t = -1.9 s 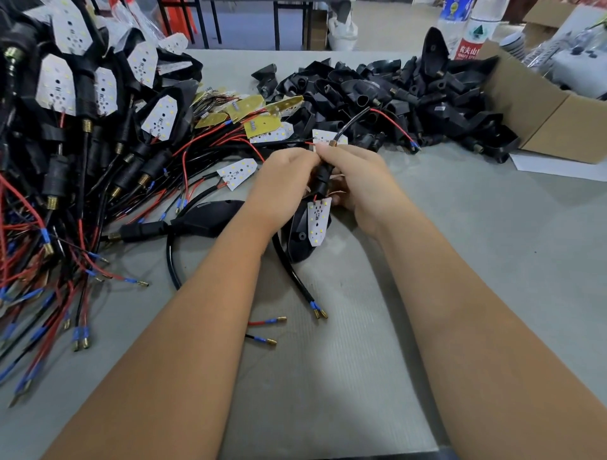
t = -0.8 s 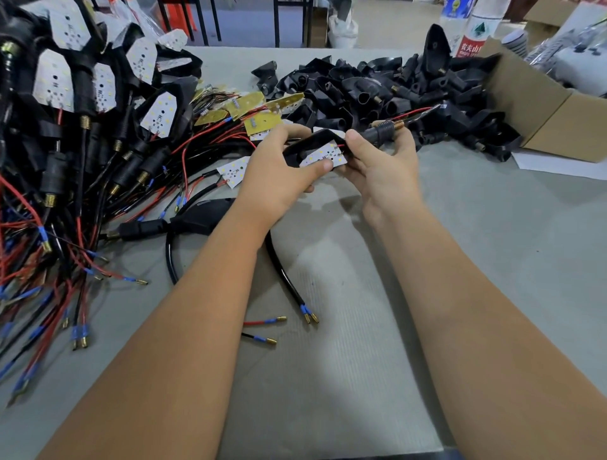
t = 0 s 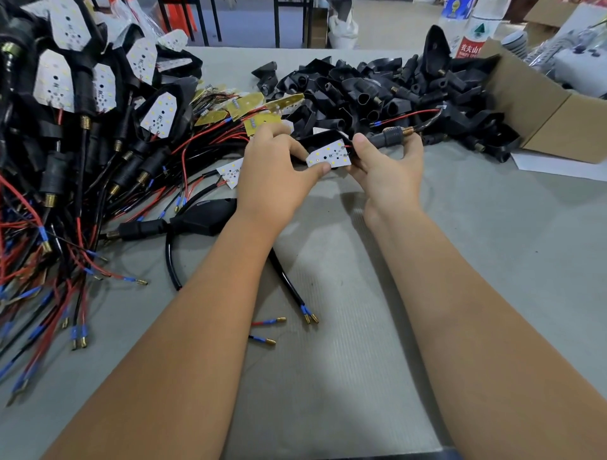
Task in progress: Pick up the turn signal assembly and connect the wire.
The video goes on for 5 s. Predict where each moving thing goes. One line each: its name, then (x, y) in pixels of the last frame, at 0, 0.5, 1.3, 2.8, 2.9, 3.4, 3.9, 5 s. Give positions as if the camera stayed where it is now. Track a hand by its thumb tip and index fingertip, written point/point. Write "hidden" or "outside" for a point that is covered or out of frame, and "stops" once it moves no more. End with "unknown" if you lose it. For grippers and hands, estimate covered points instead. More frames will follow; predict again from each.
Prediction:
black turn signal assembly with wires: (341, 147) (336, 144) (326, 143) outside outside outside outside hidden
white LED board with cable: (329, 138) (329, 138) (329, 138) (329, 138) (329, 138) (329, 138) hidden (404, 140)
left hand: (327, 162)/(307, 159) (314, 147)/(303, 144) (284, 126)/(274, 120) outside outside (163, 35)/(195, 38) (274, 162)/(273, 144) (292, 154)/(293, 152)
right hand: (354, 140)/(379, 131) (352, 139)/(375, 133) (343, 138)/(364, 136) (5, 93)/outside (9, 103)/outside (271, 184)/(266, 177) (309, 164)/(296, 124) (421, 148)/(409, 128)

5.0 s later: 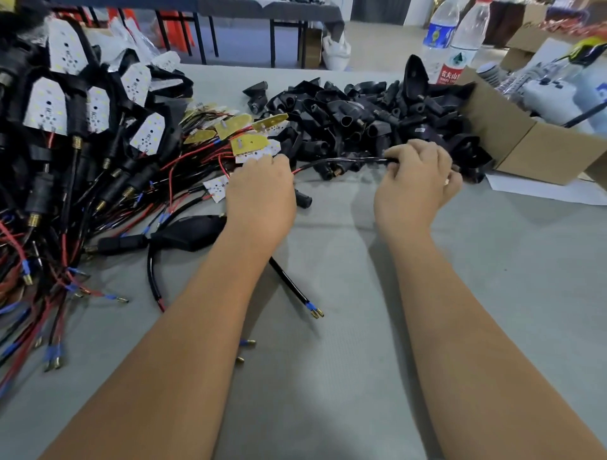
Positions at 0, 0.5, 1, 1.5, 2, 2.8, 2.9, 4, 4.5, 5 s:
white LED board with cable: (384, 160) (425, 168) (454, 117) (410, 141) (410, 157) (428, 166) (437, 170) (451, 182) (445, 181) (438, 180)
black turn signal housing shell: hidden hidden hidden (313, 164) (323, 175) (330, 160) (325, 160) (310, 165) (315, 157) (311, 156)
left hand: (277, 172)/(278, 170) (314, 162)/(311, 171) (295, 163)/(302, 177) (284, 156)/(291, 165) (313, 164)/(324, 166) (315, 158)/(312, 125) (310, 162)/(314, 164) (299, 170)/(291, 153) (309, 165)/(289, 133) (286, 142)/(306, 131)
right hand: (399, 168)/(388, 149) (344, 148)/(335, 163) (363, 124)/(383, 96) (325, 174)/(308, 148) (328, 162)/(312, 158) (338, 157)/(335, 148) (332, 161)/(329, 147) (358, 150)/(354, 148) (329, 155)/(327, 154) (321, 150)/(318, 153)

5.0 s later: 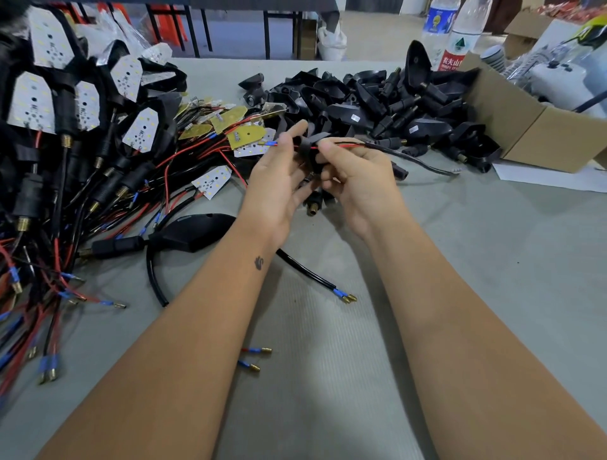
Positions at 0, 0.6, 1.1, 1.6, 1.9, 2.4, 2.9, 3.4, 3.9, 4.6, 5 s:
white LED board with cable: (446, 172) (454, 164) (409, 156) (383, 137) (360, 137) (330, 159) (330, 159) (297, 216) (313, 259) (353, 271) (380, 349)
black turn signal housing shell: (311, 150) (313, 147) (308, 145) (297, 127) (287, 129) (323, 155) (326, 156) (294, 217) (312, 259) (335, 273) (356, 350)
left hand: (284, 136)/(306, 124) (272, 140)/(300, 140) (258, 142)/(285, 138) (249, 137)/(274, 134) (234, 134)/(259, 133) (288, 142)/(308, 140) (295, 141)/(312, 138) (313, 167)/(320, 190) (255, 135)/(286, 146) (217, 147)/(225, 131) (288, 160)/(303, 168)
right hand: (322, 143)/(319, 147) (326, 144)/(326, 156) (365, 140)/(353, 141) (332, 140)/(320, 161) (358, 124)/(347, 139) (328, 152)/(333, 154) (316, 154)/(345, 142) (324, 136)/(304, 173) (298, 166)/(295, 180) (309, 186)/(308, 192) (308, 159)/(298, 159)

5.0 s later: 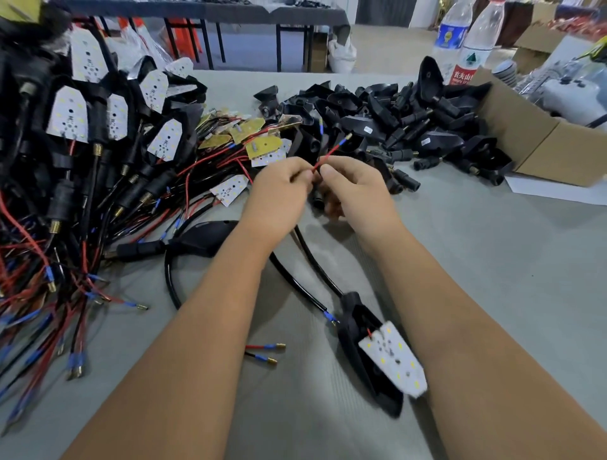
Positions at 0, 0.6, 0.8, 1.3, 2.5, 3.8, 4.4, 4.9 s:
white LED board with cable: (393, 359) (377, 379) (352, 370) (347, 370) (338, 394) (332, 391) (332, 399) (330, 397)
black turn signal housing shell: (368, 359) (361, 384) (339, 377) (334, 377) (321, 393) stops
black rubber stem with brass thread: hidden hidden hidden (330, 197) (368, 165) (358, 170) (345, 167) (333, 168)
left hand: (304, 170)/(319, 177) (293, 170)/(310, 174) (298, 173)/(312, 176) (314, 163)/(313, 171) (327, 186)/(332, 189) (307, 165)/(316, 176) (313, 165)/(315, 184) (317, 160)/(314, 182)
right hand: (324, 170)/(314, 169) (324, 175)/(325, 180) (333, 182)/(323, 171) (324, 204)/(323, 183) (385, 146)/(362, 154) (352, 156)/(354, 161) (329, 167)/(336, 167) (343, 156)/(329, 153)

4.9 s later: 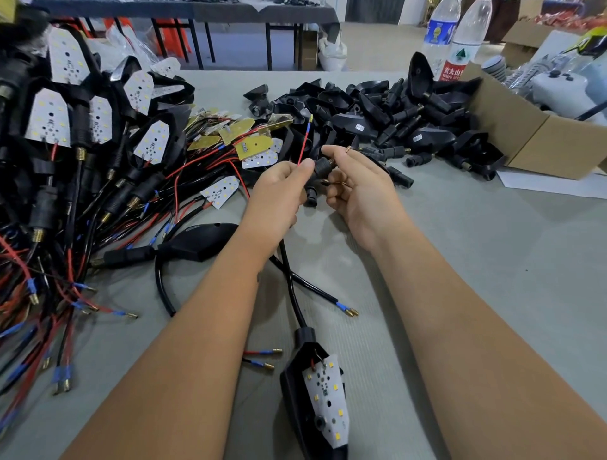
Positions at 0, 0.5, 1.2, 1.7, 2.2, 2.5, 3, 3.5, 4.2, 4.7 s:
white LED board with cable: (326, 400) (322, 404) (306, 389) (302, 385) (300, 386) (297, 385) (294, 385) (324, 399) (327, 402) (325, 371)
black turn signal housing shell: (313, 398) (311, 399) (295, 394) (294, 390) (293, 389) (292, 388) (290, 391) (319, 398) (317, 394) (310, 381)
left hand: (308, 160)/(305, 182) (293, 161)/(301, 177) (271, 166)/(280, 154) (288, 177)/(304, 167) (293, 177)/(302, 173) (296, 179)/(304, 174) (300, 173)/(302, 176) (306, 176)/(318, 186) (306, 178)/(318, 184) (307, 186)/(316, 199)
right hand: (334, 155)/(319, 152) (322, 162)/(320, 151) (342, 164)/(339, 152) (349, 161)/(348, 150) (348, 161)/(348, 149) (345, 162)/(344, 151) (333, 168)/(341, 152) (334, 160)/(338, 161) (325, 163)/(330, 165) (331, 166)/(334, 161)

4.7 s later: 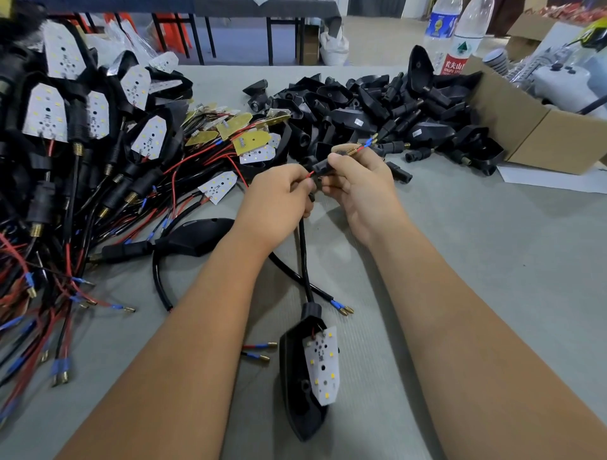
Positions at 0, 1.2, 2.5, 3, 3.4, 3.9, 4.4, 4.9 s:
white LED board with cable: (322, 365) (289, 347) (288, 342) (287, 323) (282, 250) (291, 249) (287, 267) (296, 201)
black turn signal housing shell: (307, 375) (275, 356) (274, 347) (271, 328) (274, 266) (279, 261) (270, 275) (281, 199)
black rubber stem with brass thread: (327, 165) (312, 173) (311, 188) (316, 199) (312, 208) (306, 200) (297, 205) (330, 156)
left hand: (305, 181)/(314, 194) (281, 138)/(322, 179) (323, 170)/(330, 192) (325, 177)/(327, 210) (320, 185)/(324, 217) (317, 175)/(327, 205) (257, 147)/(285, 160) (241, 132)/(269, 146)
right hand: (329, 160)/(332, 156) (320, 158)/(317, 159) (336, 157)/(327, 163) (367, 148)/(358, 152) (392, 147)/(383, 141) (331, 151)/(333, 160) (285, 202)/(273, 170) (304, 173)/(323, 131)

